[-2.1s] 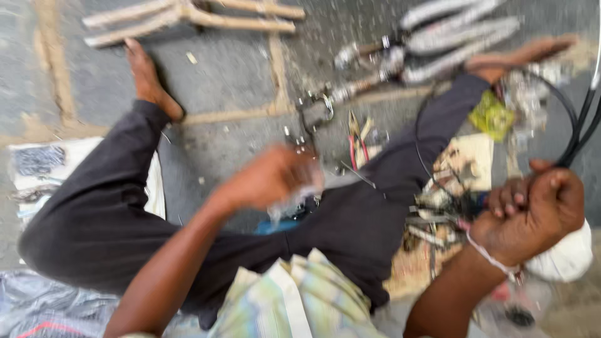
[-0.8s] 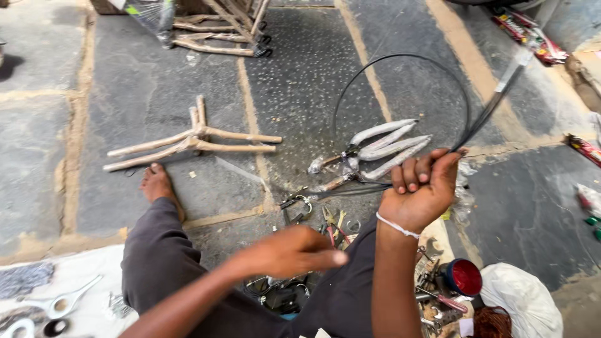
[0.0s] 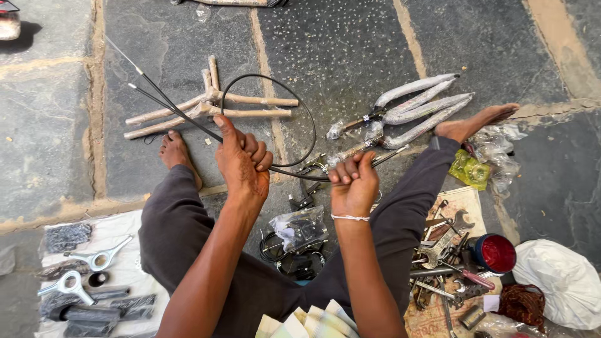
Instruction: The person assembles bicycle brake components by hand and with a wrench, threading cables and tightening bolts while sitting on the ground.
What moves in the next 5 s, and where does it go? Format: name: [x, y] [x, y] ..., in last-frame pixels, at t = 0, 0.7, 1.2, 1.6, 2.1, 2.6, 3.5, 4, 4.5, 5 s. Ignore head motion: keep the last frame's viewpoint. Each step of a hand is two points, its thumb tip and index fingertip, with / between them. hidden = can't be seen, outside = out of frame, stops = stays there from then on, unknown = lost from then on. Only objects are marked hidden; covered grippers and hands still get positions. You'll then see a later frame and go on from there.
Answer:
long black brake cables: [277, 150] [283, 150] [291, 176] [287, 169] [276, 158] [289, 145] [299, 157] [317, 172] [314, 176] [321, 173]
left hand: [218, 122]/[238, 153] [223, 114]/[249, 148] [247, 134]/[272, 166] [229, 125]/[250, 160] [231, 117]/[235, 152] [228, 125]/[253, 158] [241, 112]/[254, 140] [294, 132]/[286, 155] [284, 128]/[280, 150] [289, 132]/[283, 159]
right hand: [374, 155]/[357, 162] [503, 204]/[537, 214] [305, 130]/[317, 134] [321, 124]/[314, 118] [309, 146]/[312, 121] [347, 145]/[325, 147] [333, 161]/[326, 145] [329, 155]/[334, 140] [384, 151]/[380, 142] [386, 150]/[377, 148]

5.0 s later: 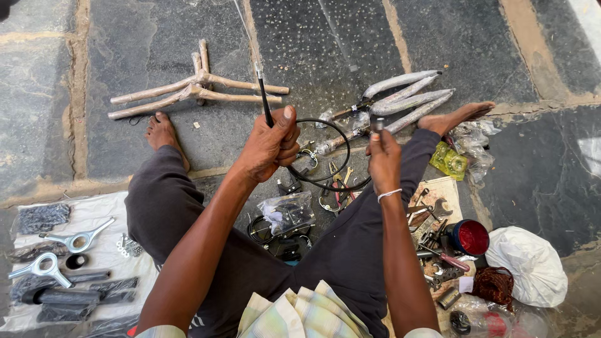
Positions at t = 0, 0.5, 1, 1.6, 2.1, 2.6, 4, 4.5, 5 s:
long black brake cables: [315, 155] [311, 154] [303, 145] [316, 177] [317, 173] [322, 176] [460, 200] outside [529, 288]
left hand: [285, 110]/[277, 138] [276, 106]/[278, 121] [257, 94]/[266, 99] [312, 137]/[306, 147] [305, 129]/[301, 139] [315, 132]/[306, 141] [319, 145]/[314, 135] unknown
right hand: [377, 134]/[368, 132] [357, 146]/[345, 149] [363, 142]/[356, 129] [330, 158]/[337, 151] [323, 159]/[328, 149] [366, 143]/[358, 141] [469, 190]/[461, 192] [599, 320]/[585, 308] [480, 239]/[477, 238]

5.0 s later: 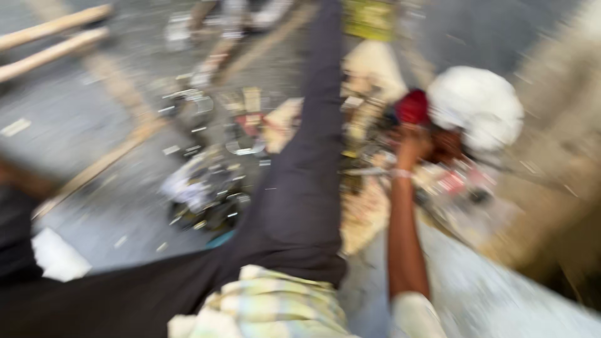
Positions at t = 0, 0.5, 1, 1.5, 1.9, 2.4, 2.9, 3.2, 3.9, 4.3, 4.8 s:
clear plastic parts bag: [195, 180] [175, 178] [185, 196] [61, 229] [107, 191] [131, 186] [129, 180] [149, 170] [157, 179] [127, 163] [145, 172]
pair of black brake levers: hidden hidden hidden [54, 234] [108, 193] [132, 188] [124, 180] [153, 170] [165, 177] [158, 165] [170, 169]
left hand: [38, 169]/[17, 150] outside outside outside/[44, 184] [110, 180]/[118, 162] [115, 173]/[117, 163] [97, 179]/[101, 171] [125, 168]/[109, 160] [138, 183]/[134, 182] [101, 172]/[110, 172] [119, 174]/[113, 164]
right hand: [413, 118]/[410, 119] [188, 179]/[171, 153] [166, 192]/[156, 184] [135, 246]/[123, 238] [158, 205]/[179, 222] outside [217, 185]/[220, 180] [210, 170]/[216, 166] [242, 168]/[245, 164] [223, 166]/[226, 163] [209, 167]/[213, 164]

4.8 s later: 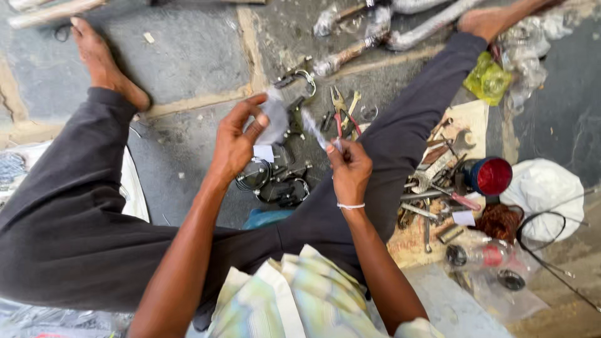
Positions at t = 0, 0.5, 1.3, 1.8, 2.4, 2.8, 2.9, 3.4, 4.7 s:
clear plastic parts bag: [272, 115] [277, 126] [216, 123] hidden hidden hidden hidden hidden hidden
pair of black brake levers: [293, 122] [306, 145] [284, 178] [282, 153] [282, 143] [282, 143] [282, 143] [285, 119] [278, 111]
small coil of black cable: [254, 175] [254, 175] [254, 175] [254, 175] [254, 175] [254, 175] [254, 175] [254, 175] outside
small white paper label: [263, 152] [263, 152] [263, 152] [263, 152] [263, 152] [263, 152] [263, 152] [262, 129] [248, 126]
left hand: [255, 107]/[253, 96] [254, 122]/[254, 112] [202, 92]/[208, 101] [118, 82]/[90, 69] [93, 80]/[83, 66] [241, 156]/[249, 136] [273, 178]/[290, 168] [273, 178]/[290, 169] outside
right hand: [331, 138]/[333, 136] [255, 152]/[257, 127] [289, 180]/[296, 187] [308, 156]/[310, 142] outside [368, 105]/[367, 100] [343, 118]/[354, 108] [302, 140]/[315, 124] [325, 129]/[329, 129]

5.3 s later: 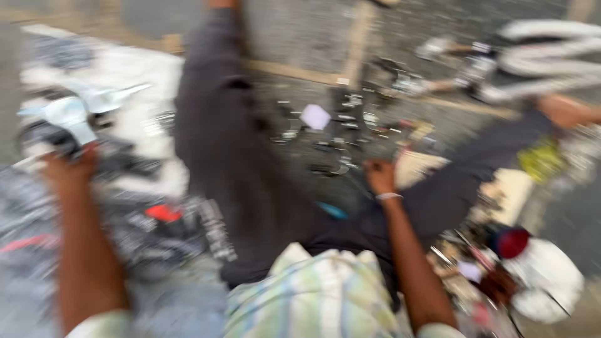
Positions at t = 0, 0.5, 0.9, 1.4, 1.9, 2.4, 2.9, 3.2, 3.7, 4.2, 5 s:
small coil of black cable: [49, 141] hidden hidden hidden hidden [99, 147] [99, 147] [99, 147] hidden hidden hidden
black brake caliper with silver spring: [377, 127] [377, 127] [372, 97] [405, 132] [430, 67] [451, 72] [498, 149] [532, 203] [518, 201] [517, 189] [508, 194]
red-handled pliers: [408, 134] [408, 134] [408, 134] [408, 134] [406, 106] [444, 109] stops
small steel wrench: [424, 116] [424, 116] [424, 116] [424, 116] [408, 117] [413, 118] [465, 145] [475, 174] [498, 177] [539, 203] [518, 221]
left hand: [94, 98]/[99, 98] [194, 134]/[179, 123] [325, 84]/[316, 65] [371, 148]/[360, 126] [368, 82]/[367, 97] [373, 76]/[398, 53] [426, 117]/[446, 102] [447, 159]/[471, 132] [468, 186]/[499, 156] [465, 150]/[491, 144] [483, 161]/[496, 160]
right hand: [366, 159]/[368, 161] [388, 133]/[388, 134] [359, 122]/[367, 104] [399, 121]/[391, 115] [388, 126]/[390, 130] [404, 127]/[414, 126] [474, 159]/[454, 151] [481, 187]/[456, 181] [489, 184]/[480, 176] [587, 192]/[555, 187] [487, 176]/[514, 166]

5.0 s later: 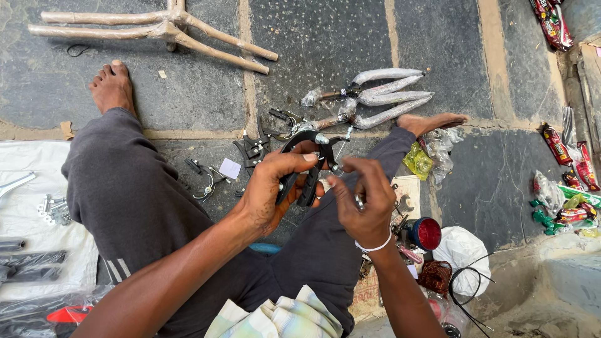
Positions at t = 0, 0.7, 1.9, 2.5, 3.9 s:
black brake caliper with silver spring: [308, 160] [323, 165] [318, 185] [320, 205] [327, 203]
small steel wrench: [360, 200] [390, 167] [343, 193] [371, 191] [385, 194]
left hand: [308, 157]/[325, 160] [327, 186]/[334, 174] [327, 221]/[337, 165] [313, 239]/[336, 177] [314, 237]/[340, 174]
right hand: [330, 176]/[341, 163] [352, 160]/[366, 139] [337, 200]/[341, 179] [356, 184]/[347, 189] [365, 171]/[373, 172]

